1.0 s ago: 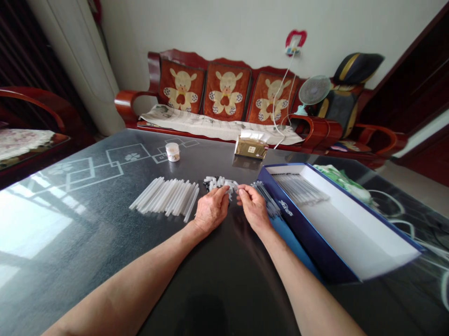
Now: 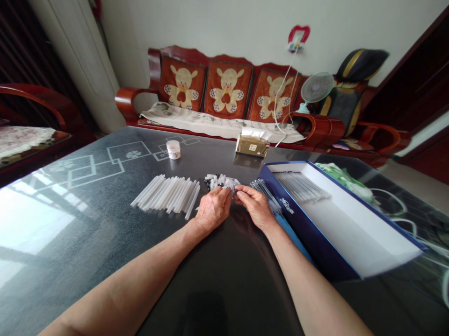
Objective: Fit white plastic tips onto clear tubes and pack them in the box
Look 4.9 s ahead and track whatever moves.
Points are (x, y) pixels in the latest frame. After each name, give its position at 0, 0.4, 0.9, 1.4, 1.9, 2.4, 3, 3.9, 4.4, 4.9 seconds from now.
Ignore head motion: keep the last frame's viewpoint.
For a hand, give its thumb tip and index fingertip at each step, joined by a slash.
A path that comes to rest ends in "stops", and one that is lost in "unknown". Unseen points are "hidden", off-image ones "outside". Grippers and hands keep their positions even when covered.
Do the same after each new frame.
translucent pen tube: (214, 201) (214, 196) (214, 196) (214, 196) (214, 196) (214, 196) (215, 196) (205, 195) (207, 193) (211, 193)
thin dark pen refill: hidden hidden hidden hidden hidden hidden hidden (258, 191) (245, 189) (245, 196)
left hand: (230, 195)/(231, 194) (232, 196)/(233, 194) (232, 197)/(233, 196) (232, 197)/(232, 196) (232, 197)/(232, 196) (233, 197)/(233, 196) (233, 198)/(232, 197) (223, 191)/(225, 186) (225, 192)/(227, 188) (229, 195)/(232, 192)
right hand: (238, 191)/(235, 188) (239, 190)/(237, 195) (239, 192)/(237, 197) (239, 191)/(237, 197) (239, 192)/(237, 197) (240, 189)/(237, 200) (239, 192)/(237, 201) (255, 190)/(250, 187) (241, 188)/(242, 190) (244, 197)/(243, 194)

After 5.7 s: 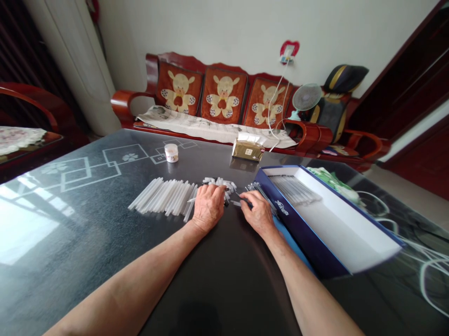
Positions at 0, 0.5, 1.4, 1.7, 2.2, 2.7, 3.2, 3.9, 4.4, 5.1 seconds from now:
translucent pen tube: (205, 196) (221, 199) (212, 182) (221, 195) (221, 197) (224, 199) (223, 200) (225, 201) (234, 199) (315, 190)
thin dark pen refill: (241, 199) hidden hidden hidden hidden hidden hidden hidden hidden (253, 204)
left hand: (223, 193)/(225, 188) (236, 205)/(243, 199) (216, 181)/(220, 179) (228, 196)/(229, 190) (228, 198)/(229, 195) (231, 201)/(233, 198) (232, 204)/(234, 205) (230, 204)/(232, 207) (232, 203)/(236, 192) (227, 199)/(234, 191)
right hand: (244, 201)/(239, 197) (241, 201)/(235, 202) (241, 202)/(236, 198) (241, 202)/(238, 201) (245, 195)/(242, 193) (242, 199)/(239, 196) (242, 195)/(236, 199) (239, 196)/(239, 206) (242, 203)/(238, 204) (319, 189)/(315, 192)

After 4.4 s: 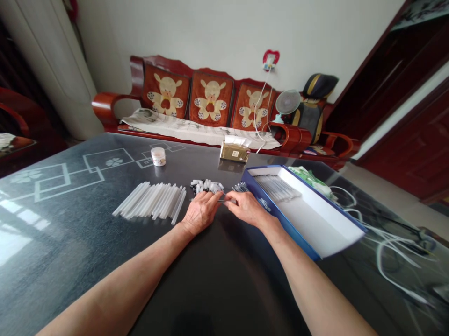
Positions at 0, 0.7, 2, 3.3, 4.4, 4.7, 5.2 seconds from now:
translucent pen tube: (221, 199) (296, 187) hidden hidden hidden hidden hidden
translucent pen tube: hidden hidden (184, 203) (202, 199) (201, 200) (204, 201) (199, 197)
thin dark pen refill: hidden (238, 203) (238, 203) (231, 199) (231, 191) (223, 195) (219, 193)
left hand: (219, 203)/(223, 192) (214, 199)/(220, 192) (190, 194)/(195, 193) (220, 197)/(220, 189) (218, 196)/(216, 194) (222, 199)/(221, 194) (217, 195)/(218, 190)
right hand: (228, 203)/(225, 203) (298, 186)/(296, 189) (230, 211)/(224, 210) (232, 200)/(231, 200) (238, 184)/(231, 190) (228, 188)/(222, 190) (237, 184)/(239, 185)

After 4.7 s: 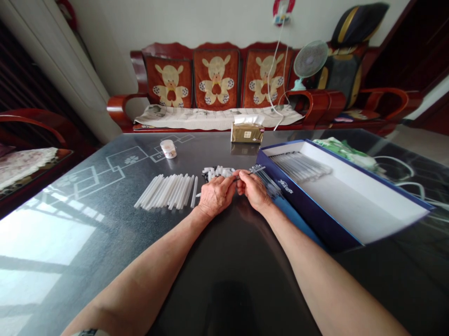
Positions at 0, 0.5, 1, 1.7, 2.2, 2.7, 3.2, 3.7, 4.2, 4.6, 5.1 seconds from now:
translucent pen tube: (215, 188) (210, 185) (209, 181) (207, 182) (210, 182) (210, 183) (212, 183) stops
small white plastic tip: hidden hidden hidden (229, 188) (232, 179) (230, 179) (231, 179) stops
left hand: (234, 184)/(234, 179) (229, 180)/(230, 175) (226, 180)/(229, 176) (224, 180)/(227, 176) (227, 182)/(229, 178) (227, 183)/(228, 179) (228, 182)/(229, 179) (229, 180)/(230, 179) stops
right hand: (239, 172)/(233, 175) (249, 167)/(252, 167) (232, 177)/(230, 177) (229, 191)/(226, 191) (233, 181)/(232, 178) (233, 182)/(230, 180) (234, 182)/(231, 178) (234, 177)/(232, 178) (236, 177)/(234, 182) (236, 174)/(236, 186) (236, 175)/(237, 188)

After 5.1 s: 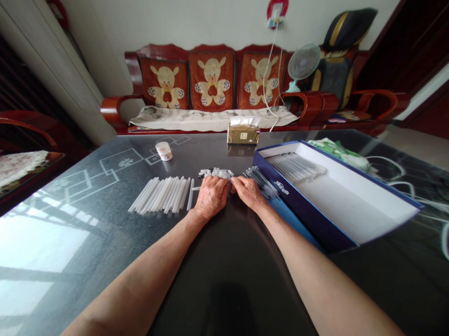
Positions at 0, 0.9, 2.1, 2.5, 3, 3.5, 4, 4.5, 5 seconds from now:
translucent pen tube: (210, 186) (209, 186) (206, 166) (206, 167) (204, 171) (205, 170) (208, 171) (220, 181) (221, 181)
translucent pen cap: hidden hidden hidden hidden hidden hidden (222, 189) (234, 176) (232, 176)
left hand: (228, 185)/(229, 184) (227, 185)/(228, 183) (215, 169)/(216, 175) (209, 169)/(213, 171) (205, 169)/(207, 168) (206, 170)/(207, 166) (208, 172)/(210, 168) (223, 182)/(225, 175) (225, 183)/(227, 178)
right hand: (232, 177)/(234, 190) (232, 179)/(231, 187) (226, 185)/(226, 187) (232, 180)/(228, 179) (229, 188)/(223, 189) (225, 186)/(220, 182) (224, 190)/(218, 189) (238, 172)/(235, 170) (236, 174)/(236, 171)

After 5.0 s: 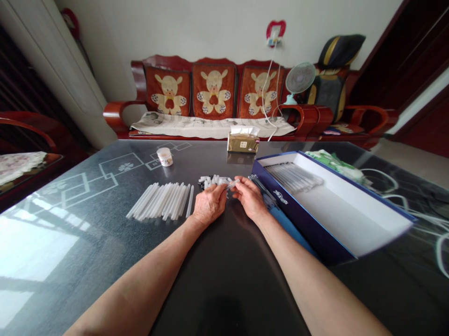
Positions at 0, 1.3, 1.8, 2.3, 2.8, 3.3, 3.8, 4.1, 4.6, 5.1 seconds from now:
translucent pen tube: (221, 189) (222, 192) (224, 193) (226, 191) (269, 160) (276, 176) hidden hidden hidden hidden
translucent pen cap: (232, 184) (230, 192) (230, 194) hidden hidden hidden hidden hidden hidden hidden
left hand: (225, 191)/(227, 186) (223, 193)/(223, 195) (224, 193)/(225, 194) (226, 192)/(227, 182) (222, 189)/(224, 173) (216, 187)/(221, 178) (222, 193)/(227, 187) (224, 195)/(225, 193) (192, 193)/(192, 193) (195, 198)/(197, 196)
right hand: (236, 182)/(236, 179) (231, 187)/(231, 188) (233, 189)/(232, 189) (232, 191)/(228, 190) (284, 168)/(280, 169) (285, 183)/(281, 184) (278, 167)/(274, 168) (244, 198)/(240, 200) stops

